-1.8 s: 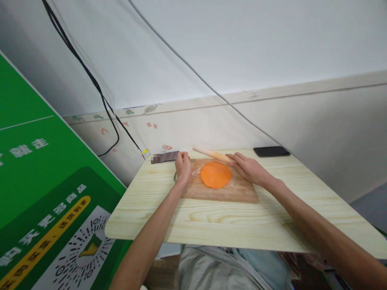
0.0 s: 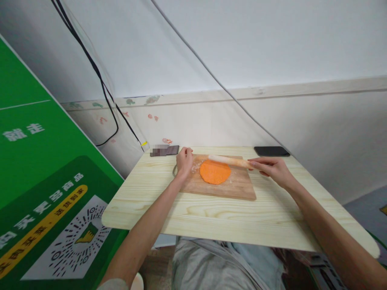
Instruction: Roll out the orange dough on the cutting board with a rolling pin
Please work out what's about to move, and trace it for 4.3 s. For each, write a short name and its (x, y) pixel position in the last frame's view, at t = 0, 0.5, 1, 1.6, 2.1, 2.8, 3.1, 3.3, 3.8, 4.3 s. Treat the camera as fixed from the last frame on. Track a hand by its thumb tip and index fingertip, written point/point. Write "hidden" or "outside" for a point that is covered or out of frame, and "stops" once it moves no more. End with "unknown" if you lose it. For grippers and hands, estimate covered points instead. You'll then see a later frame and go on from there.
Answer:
wooden rolling pin: (233, 162) (233, 163) (232, 162) (231, 167) (230, 171) (234, 166) (233, 164) (228, 160) (226, 159) (224, 160)
left hand: (189, 149)/(193, 153) (190, 149)/(193, 153) (190, 149)/(194, 154) (190, 150)/(194, 154) (191, 150)/(194, 155) (192, 151)/(195, 155) (192, 151)/(195, 155) (193, 151)/(196, 156) (202, 151)/(202, 151) (200, 151)/(199, 148)
right hand: (249, 162)/(247, 163) (250, 162)/(248, 164) (251, 162)/(249, 164) (247, 163)/(248, 167) (247, 165)/(249, 169) (251, 161)/(253, 167) (252, 160)/(253, 165) (247, 159)/(247, 163) (239, 163)/(238, 160) (235, 169)/(229, 159)

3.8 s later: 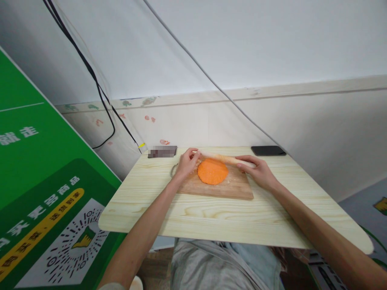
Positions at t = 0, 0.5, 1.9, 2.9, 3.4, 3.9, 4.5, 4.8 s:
wooden rolling pin: (224, 160) (221, 160) (226, 157) (223, 157) (229, 150) (227, 152) (229, 150) (230, 149)
flat orange dough: (213, 171) (213, 171) (213, 171) (213, 171) (214, 171) (213, 170) (215, 170) (207, 155)
left hand: (200, 152)/(200, 151) (198, 152)/(197, 149) (206, 155)/(203, 151) (198, 149)/(198, 149) (206, 164)/(210, 159) (206, 162)/(207, 152) (209, 161)/(208, 162) (200, 150)/(198, 150)
right hand: (236, 163)/(235, 160) (232, 169)/(226, 159) (243, 162)/(239, 154) (240, 164)/(234, 155) (241, 161)/(239, 155) (239, 162)/(236, 156) (241, 161)/(238, 155) (242, 160)/(239, 154)

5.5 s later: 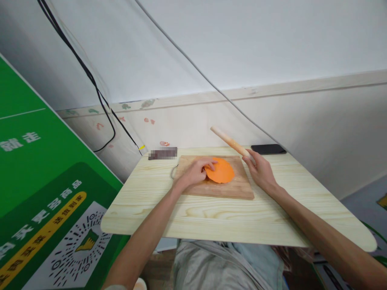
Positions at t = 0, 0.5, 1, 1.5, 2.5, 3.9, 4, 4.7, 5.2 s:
wooden rolling pin: (233, 144) (232, 145) (231, 146) (221, 155) (214, 160) (215, 165) (215, 163) (216, 174) (214, 164)
left hand: (201, 172)/(212, 172) (221, 182)/(219, 160) (218, 186)/(220, 159) (196, 150)/(196, 146) (199, 157)/(203, 160) (204, 160)/(202, 152) (204, 155)/(201, 147) (204, 176)/(203, 163) (205, 156)/(203, 151)
right hand: (243, 157)/(242, 151) (242, 157)/(241, 151) (241, 158)/(240, 152) (236, 163)/(232, 158) (224, 154)/(221, 154) (224, 159)/(224, 153) (222, 154)/(222, 151) (227, 175)/(230, 161) (222, 153)/(224, 149)

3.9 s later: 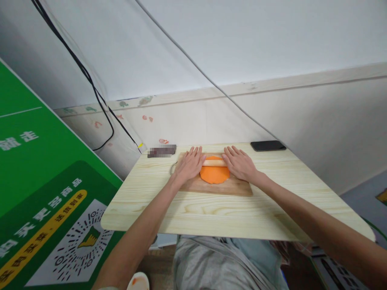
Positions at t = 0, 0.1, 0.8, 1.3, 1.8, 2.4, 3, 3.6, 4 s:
wooden rolling pin: (215, 163) (214, 161) (215, 171) (214, 161) (214, 165) (216, 176) (215, 170) (217, 173) (217, 177)
left hand: (204, 157)/(201, 149) (204, 152)/(201, 145) (204, 173)/(202, 160) (204, 154)/(203, 149) (202, 162)/(205, 159) (201, 179)/(204, 166) (201, 158)/(205, 150) (202, 163)/(204, 158) (202, 167)/(204, 159)
right hand: (223, 156)/(223, 150) (222, 151)/(221, 148) (227, 172)/(229, 158) (221, 151)/(224, 147) (223, 160)/(224, 156) (229, 186)/(225, 168) (225, 160)/(222, 151) (226, 164)/(224, 154) (227, 169)/(227, 157)

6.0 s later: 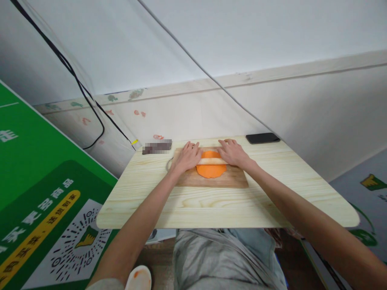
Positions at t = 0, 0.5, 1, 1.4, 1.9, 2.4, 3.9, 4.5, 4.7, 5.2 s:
left hand: (200, 149)/(199, 144) (199, 153)/(201, 151) (197, 144)/(198, 146) (198, 150)/(201, 151) (195, 157)/(199, 155) (197, 162)/(198, 161) (197, 154)/(197, 147) (197, 144)/(198, 142) (196, 145)/(197, 141) (197, 148)/(199, 143)
right hand: (220, 148)/(219, 141) (221, 152)/(221, 145) (220, 142)/(222, 142) (221, 150)/(221, 144) (222, 156)/(219, 148) (224, 160)/(224, 148) (220, 151)/(222, 141) (219, 140)/(219, 142) (220, 141)/(221, 142) (222, 150)/(220, 140)

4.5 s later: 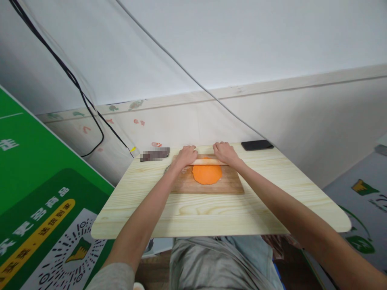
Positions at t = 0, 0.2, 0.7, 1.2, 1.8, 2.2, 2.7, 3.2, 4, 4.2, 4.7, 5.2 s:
right hand: (216, 147)/(216, 149) (217, 148)/(218, 149) (219, 157)/(217, 147) (217, 154)/(216, 150) (214, 146)/(215, 148) (217, 154)/(218, 155) (214, 153)/(215, 153) (216, 145)/(218, 150) (207, 161)/(208, 159) (209, 161)/(208, 158) (219, 151)/(217, 154) (218, 151)/(217, 160)

